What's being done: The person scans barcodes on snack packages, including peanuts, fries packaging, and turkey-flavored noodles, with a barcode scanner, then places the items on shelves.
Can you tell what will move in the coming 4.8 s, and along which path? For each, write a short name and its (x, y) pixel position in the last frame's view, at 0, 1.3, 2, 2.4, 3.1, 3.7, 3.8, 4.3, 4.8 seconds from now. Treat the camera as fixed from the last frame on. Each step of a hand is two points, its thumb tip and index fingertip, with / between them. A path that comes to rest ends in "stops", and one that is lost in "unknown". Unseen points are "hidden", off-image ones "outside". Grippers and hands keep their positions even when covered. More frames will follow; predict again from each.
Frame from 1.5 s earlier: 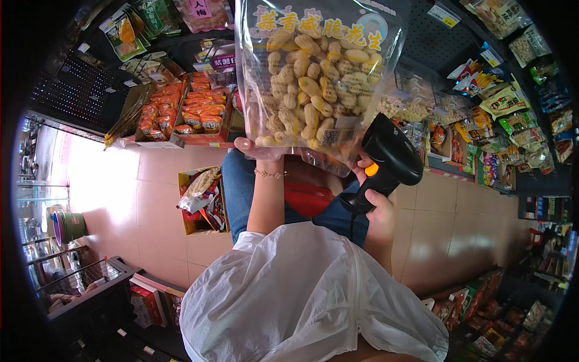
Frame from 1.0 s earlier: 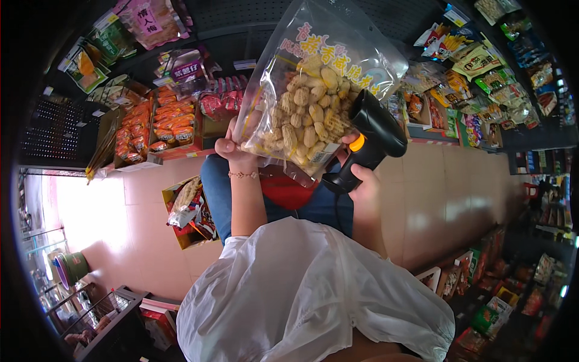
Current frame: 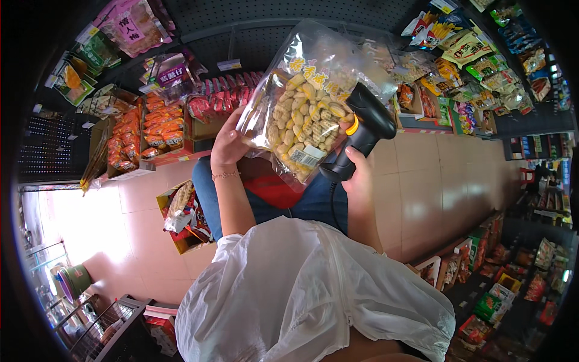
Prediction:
black barcode scanner: (365, 129) (283, 168) (370, 151) (370, 150) (370, 151) (369, 150) stops
clear bag of peanuts: (309, 107) (287, 134) (291, 120) (301, 98) (313, 92) (322, 78) (324, 80) stops
left hand: (233, 131)/(249, 105) (267, 114)/(275, 102) (293, 95)/(296, 94) (313, 86)/(315, 86) (322, 66)/(319, 66) (333, 52)/(333, 52) stops
right hand: (349, 150)/(351, 122) (305, 184)/(299, 164) (371, 159)/(370, 150) (370, 158)/(367, 149) stops

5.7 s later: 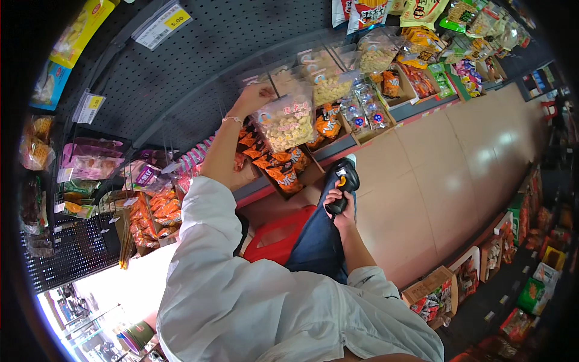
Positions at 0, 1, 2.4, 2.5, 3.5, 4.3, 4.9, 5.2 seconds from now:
black barcode scanner: (344, 184) (336, 189) (329, 188) (328, 188) (339, 186) (332, 190) (305, 196) (251, 222)
clear bag of peanuts: hidden hidden (202, 270) (202, 270) (204, 260) (156, 239) (173, 227) (211, 219)
left hand: (268, 98)/(272, 93) (239, 111)/(241, 107) (220, 278)/(224, 279) (218, 279)/(223, 279) (202, 267)/(205, 264) (157, 294)/(145, 273) (172, 280)/(167, 256) (193, 269)/(196, 238)
right hand: (347, 193)/(341, 183) (336, 193)/(329, 185) (330, 187)/(326, 183) (328, 187)/(325, 182) (334, 184)/(331, 181) (329, 192)/(327, 188) (301, 203)/(299, 197) (249, 235)/(243, 221)

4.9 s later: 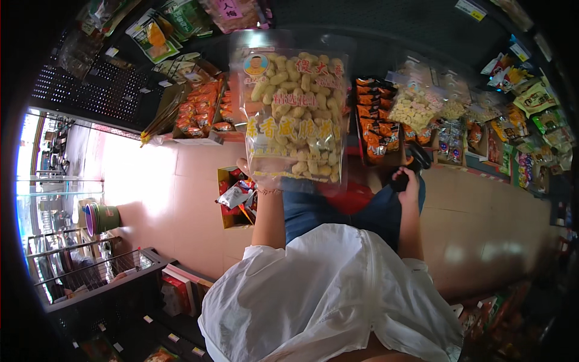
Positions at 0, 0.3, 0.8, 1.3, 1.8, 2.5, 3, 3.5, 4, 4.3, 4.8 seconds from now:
black barcode scanner: (412, 165) (403, 147) (410, 179) (423, 176) (420, 155) (401, 157) (418, 158) (419, 159) (381, 159) (409, 156) (428, 182)
clear bag of peanuts: (291, 110) (342, 128) (385, 133) (403, 131) (349, 113) (304, 107) (352, 124) (385, 147) (339, 143) (314, 116) (351, 125)
left hand: (247, 159)/(266, 130) (295, 158)/(310, 135) (282, 166)/(309, 140) (326, 137)/(322, 124) (355, 163)/(355, 131) (299, 156)/(301, 125) (335, 175)/(340, 134) (356, 159)/(375, 143) (336, 149)/(349, 143) (297, 140)/(296, 128) (338, 141)/(335, 136)
right hand: (407, 168)/(405, 163) (397, 155)/(390, 143) (415, 164)/(408, 145) (439, 159)/(429, 142) (403, 182)/(399, 150) (390, 184)/(390, 173) (403, 177)/(407, 156) (408, 177)/(403, 153) (370, 181)/(371, 167) (399, 173)/(397, 155) (429, 183)/(424, 172)

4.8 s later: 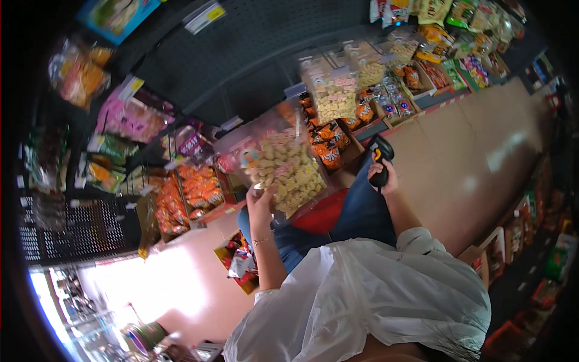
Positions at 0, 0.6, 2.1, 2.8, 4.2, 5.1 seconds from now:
clear bag of peanuts: (276, 163) (352, 116) (380, 90) (377, 94) (378, 91) (382, 87)
left hand: (271, 185)/(267, 183) (348, 121)/(344, 117) (371, 91)/(367, 92) (368, 100)/(365, 96) (369, 93)/(364, 93) (373, 92)/(373, 92)
right hand: (382, 159)/(372, 152) (388, 159)/(379, 151) (393, 161)/(383, 152) stops

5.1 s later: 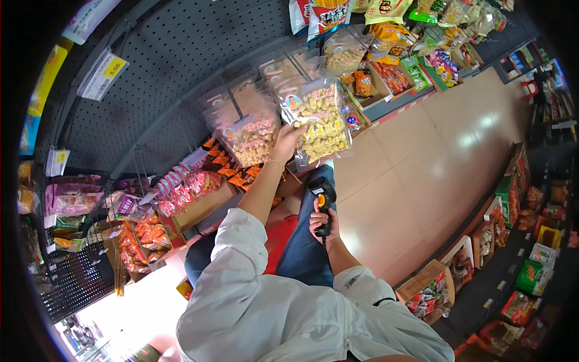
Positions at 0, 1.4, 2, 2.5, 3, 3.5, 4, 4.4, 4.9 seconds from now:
black barcode scanner: (323, 201) (322, 198) (318, 199) (309, 203) (311, 204) (312, 206) (309, 208) (308, 210) (303, 211)
clear bag of peanuts: (317, 119) (300, 97) stops
left hand: (305, 126)/(307, 123) (297, 158)/(299, 159) (187, 218)/(188, 216) (240, 318)/(238, 318) (207, 298)/(214, 298) (205, 295)/(211, 292) (192, 300)/(196, 297) (196, 311)/(200, 309) (187, 311)/(189, 307)
right hand: (331, 211)/(319, 200) (330, 209)/(319, 199) (326, 203)/(314, 194) (315, 203)/(303, 197) (314, 199)/(306, 198) (313, 204)/(306, 202) (310, 206)/(304, 205) (309, 208)/(302, 205) (304, 208)/(300, 209)

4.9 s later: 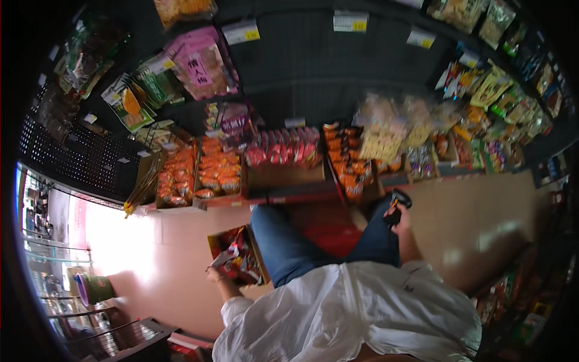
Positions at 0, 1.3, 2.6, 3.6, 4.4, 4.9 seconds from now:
black barcode scanner: (396, 205) (429, 194) (438, 187) (436, 189) (384, 191) (385, 190)
red and white fries bag: (226, 256) (351, 152) (351, 159) (351, 160) (313, 157) (331, 168)
left hand: (205, 264)/(209, 261) (269, 180)/(272, 161) (266, 189)/(273, 167) (267, 187)/(270, 172) (276, 181)/(274, 162) (288, 178)/(288, 162)
right hand: (399, 202)/(394, 203) (433, 213)/(423, 183) (441, 209)/(423, 180) (439, 211)/(434, 181) (382, 217)/(380, 205) (380, 209)/(372, 197)

